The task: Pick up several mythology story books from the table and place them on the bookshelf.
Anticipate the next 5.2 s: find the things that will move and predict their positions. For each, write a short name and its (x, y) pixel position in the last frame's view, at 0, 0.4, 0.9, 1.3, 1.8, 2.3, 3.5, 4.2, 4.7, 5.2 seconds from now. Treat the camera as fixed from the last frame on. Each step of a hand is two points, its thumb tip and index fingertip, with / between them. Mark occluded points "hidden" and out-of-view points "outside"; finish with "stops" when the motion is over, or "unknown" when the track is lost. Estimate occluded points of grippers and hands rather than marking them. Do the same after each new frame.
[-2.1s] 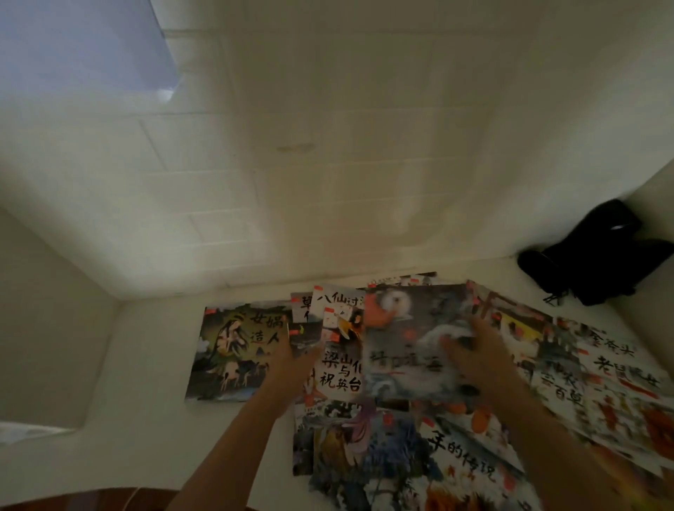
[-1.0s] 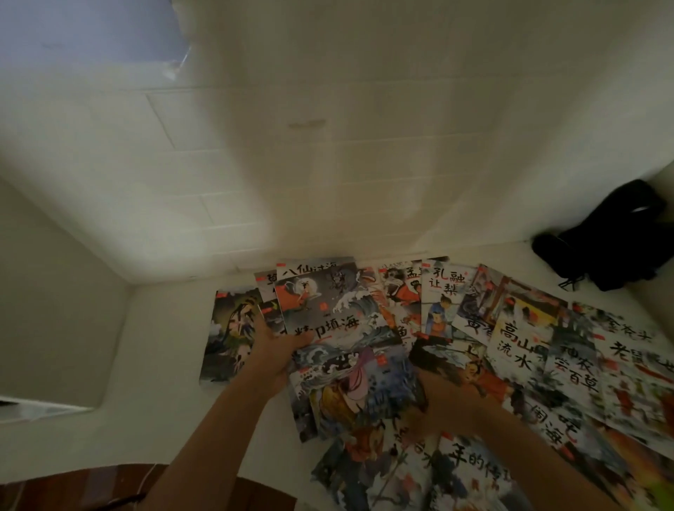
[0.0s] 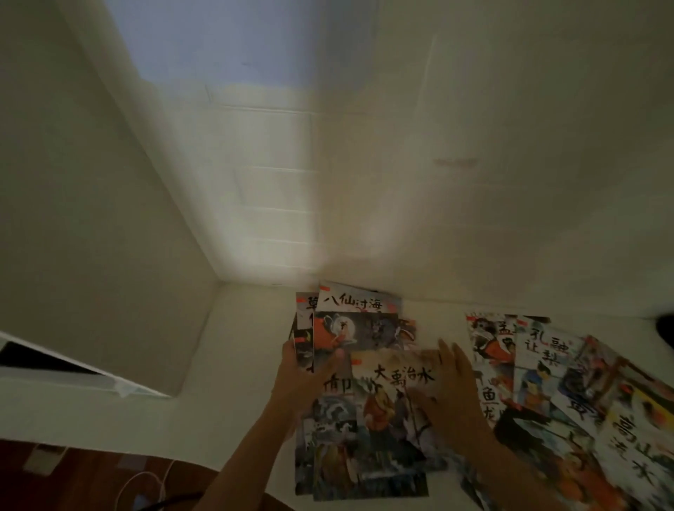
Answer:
gray wave-cover storybook (精卫填海): (353, 339) (371, 326) (357, 314) hidden hidden hidden hidden hidden hidden hidden
bunch of storybooks (八仙过海, 梁山伯与祝英台): (342, 432) (375, 459) (378, 294) hidden hidden hidden hidden hidden hidden hidden
beige storybook (大禹治水): (400, 406) (374, 395) (360, 348) (360, 339) (338, 350) (323, 357) stops
white and red storybook (老鼠嫁女): outside outside outside outside outside outside outside (659, 447) (542, 419) (539, 430)
left hand: (349, 354)/(312, 334) (364, 381)/(314, 322) (329, 340)/(306, 291) (339, 352)/(313, 320) (314, 347)/(299, 329) (479, 421)/(438, 368) (520, 375)/(473, 357) (520, 410)/(486, 378) (444, 389)/(421, 355) (448, 401)/(412, 352)
right hand: (406, 376)/(433, 337) (382, 368)/(415, 329) (389, 339)/(403, 317) (382, 346)/(399, 307) (346, 347)/(369, 333) (497, 449)/(516, 423) (642, 432)/(651, 408) (623, 443)/(647, 426) (553, 396)/(570, 390) (552, 392)/(567, 383)

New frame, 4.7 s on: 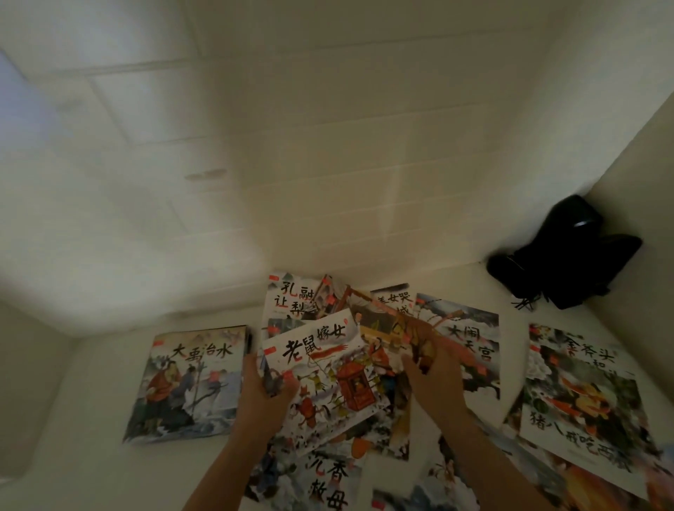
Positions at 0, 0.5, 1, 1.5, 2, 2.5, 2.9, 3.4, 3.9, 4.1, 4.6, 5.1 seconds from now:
white and red storybook (老鼠嫁女): (323, 379) (316, 390) (343, 399) (345, 415) (307, 380) (299, 397) (275, 362) hidden hidden hidden hidden hidden
gray and orange storybook (沉香救母): (321, 469) (321, 469) (321, 469) (321, 469) (316, 489) (428, 396) (307, 422) (323, 378) (335, 366) (265, 350) (191, 381) (230, 348)
white and red storybook (孟姜女哭长城): (393, 302) (393, 302) (393, 302) (393, 302) (393, 302) (393, 302) (393, 302) (393, 302) (393, 302) (393, 302) (393, 302) (373, 312)
left hand: (297, 377)/(273, 352) (297, 388)/(263, 353) (338, 391)/(313, 352) (324, 360)/(314, 337) (292, 366)/(283, 355) (285, 372)/(273, 368) (296, 393)/(270, 365) (312, 387)/(277, 325) (302, 376)/(295, 356) (239, 348)/(226, 337) (182, 358)/(158, 336) (403, 322)/(347, 298)
right hand: (397, 353)/(420, 343) (387, 350)/(411, 338) (356, 393)/(364, 363) (350, 358)/(365, 358) (384, 425)/(382, 414) (452, 345)/(445, 338) (331, 391)/(346, 339) (350, 382)/(357, 358) (347, 380)/(369, 339) (278, 352)/(295, 324) (231, 369)/(257, 337) (485, 361)/(506, 350)

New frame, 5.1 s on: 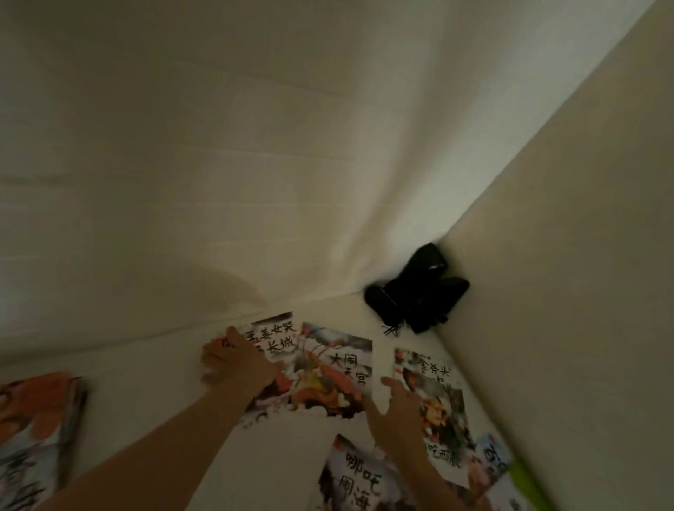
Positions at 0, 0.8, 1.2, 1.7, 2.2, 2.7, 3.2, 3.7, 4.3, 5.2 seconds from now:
Monkey King storybook (大闹天宫): (332, 371) (313, 372) (428, 408) (435, 435) (428, 410) (385, 405) (380, 402) (315, 431) (293, 427) (293, 427)
dark gray storybook (盘古开天辟地): hidden hidden hidden hidden outside outside outside outside outside (422, 499)
storybook pair (猪八戒吃西瓜, 金斧头): (434, 411) (434, 411) (434, 391) (434, 369) (443, 342) (404, 363) hidden hidden hidden hidden
gray storybook (哪吒闹海): (358, 479) (358, 479) (358, 479) (358, 479) (358, 479) (358, 479) (358, 479) (358, 479) (358, 479) (472, 448)
left hand: (290, 357)/(228, 332) (295, 355)/(279, 327) (415, 385)/(391, 368) (431, 413)/(396, 374) (412, 400)/(403, 356) (365, 390)/(370, 341) (362, 401)/(346, 382) (299, 420)/(288, 407) outside/(314, 476) outside/(342, 458)
right hand: (364, 391)/(380, 377) (319, 375)/(355, 354) (449, 417)/(457, 406) (436, 431)/(476, 413) (441, 409)/(468, 395) (401, 426)/(422, 409) (394, 425)/(423, 407) outside outside (458, 508)/(473, 498)

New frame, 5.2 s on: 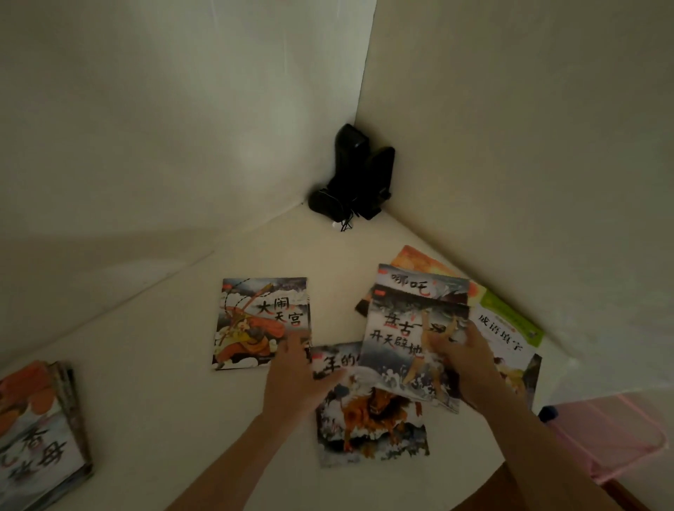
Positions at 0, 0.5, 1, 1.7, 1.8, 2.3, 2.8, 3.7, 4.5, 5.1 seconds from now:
green idiom crossword book (成语填字): (503, 348) (503, 348) (503, 348) (503, 348) (503, 348) (503, 348) (503, 348) (503, 348) (394, 316) (24, 411)
dark gray storybook (盘古开天辟地): (414, 348) (394, 307) (281, 367) (301, 326) (300, 326) (44, 413) outside hidden hidden outside
orange beast storybook (年的传说): (369, 406) (255, 318) hidden hidden hidden hidden hidden hidden hidden hidden
dark storybook (岳母刺字): hidden hidden (463, 391) (463, 391) (463, 391) (463, 391) (463, 391) (463, 391) (384, 376) (63, 497)
gray storybook (哪吒闹海): (421, 284) (402, 242) (267, 305) hidden hidden hidden hidden hidden hidden hidden
left hand: (349, 366)/(316, 335) (223, 307)/(228, 295) (261, 323)/(222, 305) (255, 334)/(244, 301) (253, 326)/(240, 304) outside (11, 403)/outside (465, 322)/(440, 301) (388, 314)/(377, 294) (20, 418)/outside
right hand: (426, 335)/(438, 324) (399, 296)/(407, 284) (285, 335)/(304, 322) (295, 347)/(316, 318) (297, 341)/(312, 315) (28, 406)/(62, 361) (77, 397)/(111, 351) (502, 363)/(545, 369) (426, 320)/(437, 319) (88, 385)/(104, 367)

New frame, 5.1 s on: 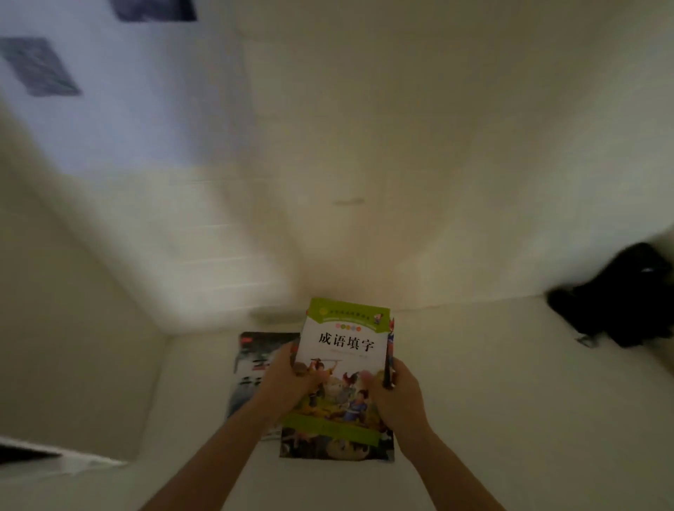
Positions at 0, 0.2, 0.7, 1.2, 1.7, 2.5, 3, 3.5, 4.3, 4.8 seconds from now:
green idiom crossword book (成语填字): (339, 371) (280, 367) (299, 361) (398, 384) (382, 379) stops
dark storybook (岳母刺字): (335, 447) (284, 442) (252, 392) (299, 382) (331, 371) (287, 375) (285, 377) (277, 383) (291, 384) (287, 393)
blue and pink storybook (百鸟朝凤): hidden hidden (252, 325) (308, 313) (274, 363) (277, 338) (279, 324) hidden hidden hidden
left hand: (328, 372)/(318, 349) (244, 348)/(252, 351) (234, 344)/(233, 361) (262, 332)/(264, 343) (246, 344)/(254, 355) (269, 386)/(255, 381) (271, 385)/(251, 354) (271, 393)/(245, 348) (278, 399)/(249, 357) (276, 389)/(268, 391)
right hand: (364, 373)/(371, 364) (312, 365)/(323, 356) (333, 357)/(335, 350) (426, 368)/(448, 356) (359, 358)/(363, 361) (295, 383)/(341, 366) (297, 366)/(310, 351) (312, 349)/(317, 331) (304, 398)/(317, 361) (302, 382)/(315, 395)

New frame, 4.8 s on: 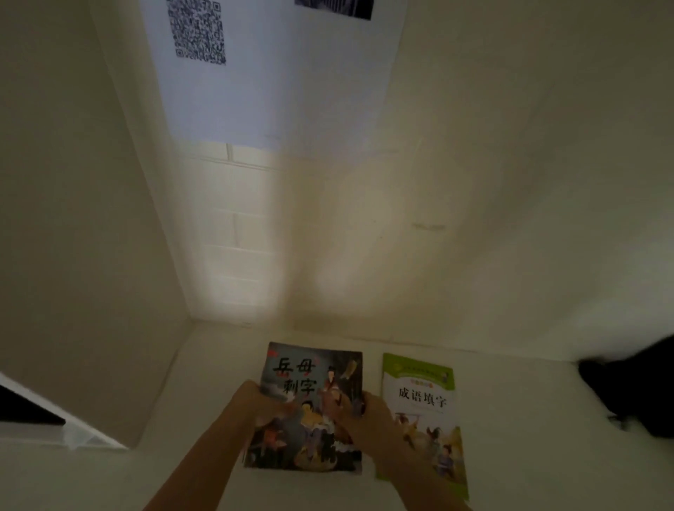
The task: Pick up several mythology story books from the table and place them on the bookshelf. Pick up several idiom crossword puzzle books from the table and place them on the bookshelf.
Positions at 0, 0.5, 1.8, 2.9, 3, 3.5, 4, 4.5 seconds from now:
green idiom crossword book (成语填字): (423, 421) (416, 419) (303, 399) outside hidden hidden hidden hidden
dark storybook (岳母刺字): (309, 408) (311, 409) (264, 383) (306, 367) (259, 365) hidden hidden hidden
left hand: (298, 401)/(287, 402) (330, 381)/(297, 341) (289, 391)/(234, 372) (383, 433)/(309, 367) (395, 488)/(279, 399) unknown
right hand: (326, 400)/(339, 418) (410, 403)/(443, 400) (324, 409)/(372, 391) (413, 403)/(409, 363) (445, 428)/(427, 357) unknown

